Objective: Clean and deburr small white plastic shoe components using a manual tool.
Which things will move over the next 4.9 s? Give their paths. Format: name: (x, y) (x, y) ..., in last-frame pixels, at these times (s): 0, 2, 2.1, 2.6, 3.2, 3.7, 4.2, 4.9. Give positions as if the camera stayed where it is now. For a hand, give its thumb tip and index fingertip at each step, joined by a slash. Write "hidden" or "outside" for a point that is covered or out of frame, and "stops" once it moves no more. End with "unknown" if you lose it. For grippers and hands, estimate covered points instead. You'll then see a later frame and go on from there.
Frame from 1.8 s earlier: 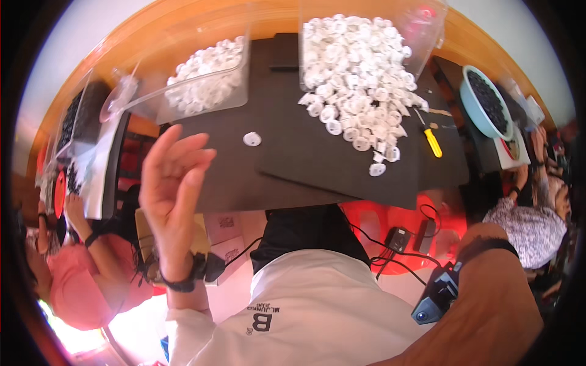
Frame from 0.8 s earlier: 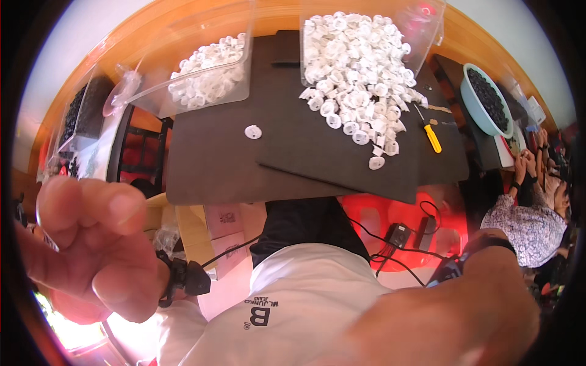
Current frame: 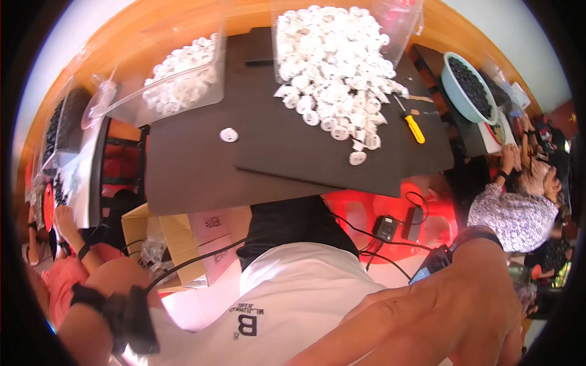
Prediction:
small round white plastic component: (229, 135) (229, 135) (229, 135) (216, 140) (292, 154) (301, 156) (302, 151) (293, 147)
yellow-handled deburring tool: (411, 123) (405, 118) (405, 118) (415, 131) (337, 153) (332, 141) (330, 139) (338, 171)
left hand: (69, 291)/(44, 236) (221, 149)/(219, 124) (223, 146)/(224, 123) (213, 144)/(215, 132) (289, 159)/(290, 143) (296, 165)/(299, 146) (296, 161)/(299, 142) (286, 153)/(291, 139)
right hand: (522, 290)/(547, 248) (404, 122)/(406, 109) (405, 123)/(406, 113) (414, 137)/(412, 133) (316, 166)/(316, 150) (309, 153)/(308, 137) (307, 150)/(306, 136) (328, 178)/(324, 153)

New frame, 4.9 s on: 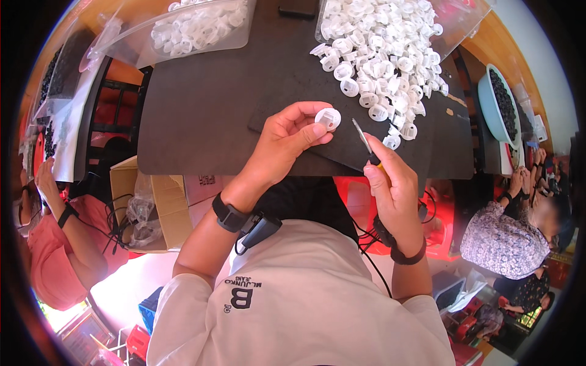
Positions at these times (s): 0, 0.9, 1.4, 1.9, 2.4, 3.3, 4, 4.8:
yellow-handled deburring tool: (374, 158) (364, 154) (362, 159) (377, 158) (366, 157) (360, 156) (363, 155) (365, 157)
left hand: (322, 124)/(329, 109) (326, 133)/(331, 110) (330, 140)/(336, 117) (323, 130)/(329, 109) (325, 134)/(333, 111) (324, 135)/(331, 116) (324, 132)/(331, 111) (327, 136)/(334, 115)
right hand: (365, 165)/(368, 136) (358, 164)/(356, 139) (360, 167)/(356, 142) (373, 166)/(368, 140) (364, 165)/(357, 141) stops

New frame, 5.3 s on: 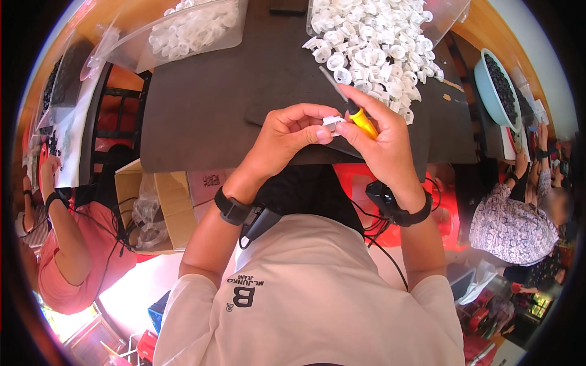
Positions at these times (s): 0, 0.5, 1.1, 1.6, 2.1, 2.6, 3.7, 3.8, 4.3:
small round white plastic component: (333, 123) (330, 115) (326, 112) (328, 111) (331, 111) (331, 110) (332, 114) stops
yellow-handled deburring tool: (355, 112) (374, 141) (367, 149) (366, 148) stops
left hand: (327, 133)/(334, 112) (325, 128)/(329, 101) (320, 123)/(327, 97) (323, 124)/(329, 98) (328, 127)/(329, 100) (326, 126)/(330, 99) (326, 129)/(330, 104) stops
right hand: (341, 127)/(342, 89) (372, 151)/(368, 121) (364, 162)/(357, 133) unknown

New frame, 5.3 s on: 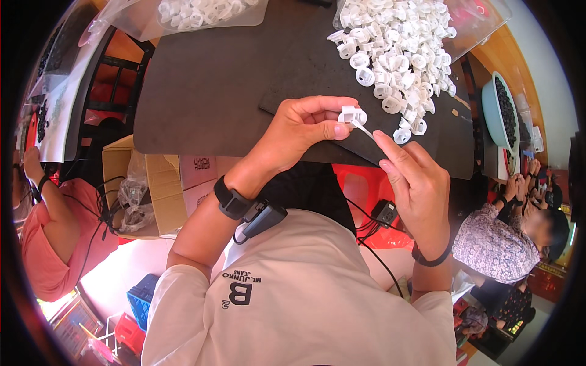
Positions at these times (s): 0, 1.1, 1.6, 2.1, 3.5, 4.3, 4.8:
small round white plastic component: (353, 116) (354, 124) (350, 116) (352, 123) (374, 146) (352, 117) (354, 118)
yellow-handled deburring tool: (384, 149) (378, 150) (385, 154) (374, 148) (401, 138) (381, 153) (381, 154)
left hand: (346, 130)/(354, 106) (345, 138)/(356, 117) (343, 130)/(352, 105) (343, 134)/(353, 112) (365, 159)/(377, 133) (346, 129)/(354, 106) (348, 129)/(356, 105)
right hand: (383, 163)/(380, 135) (380, 157)/(372, 139) (385, 163)/(378, 139) (379, 160)/(373, 136) (384, 154)/(389, 115) (379, 162)/(378, 136) unknown

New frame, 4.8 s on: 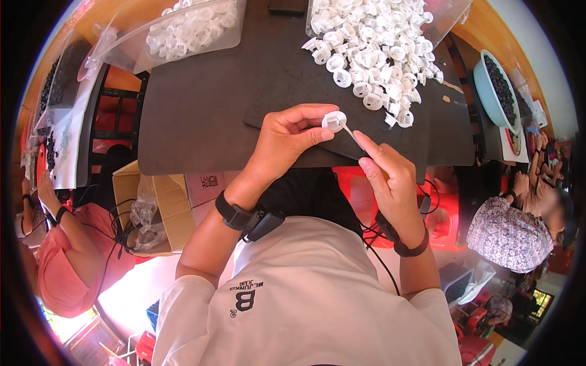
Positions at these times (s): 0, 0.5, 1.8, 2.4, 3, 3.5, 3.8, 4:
yellow-handled deburring tool: (365, 153) (365, 153) (387, 142) (362, 125) (365, 154) stops

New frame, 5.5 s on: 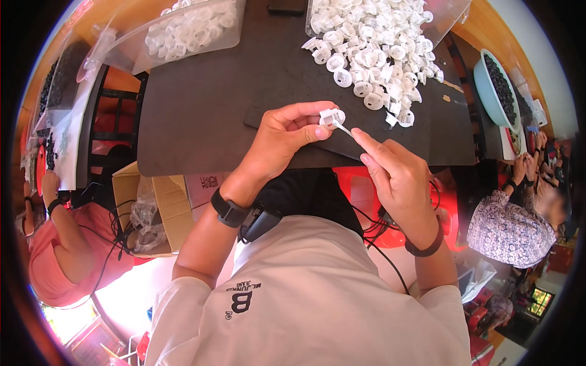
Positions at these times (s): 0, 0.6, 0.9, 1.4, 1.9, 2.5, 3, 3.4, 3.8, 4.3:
yellow-handled deburring tool: (365, 148) (358, 146) (373, 147) (364, 147) (362, 147) (380, 153) (369, 151) (364, 150) (361, 149) (359, 144)

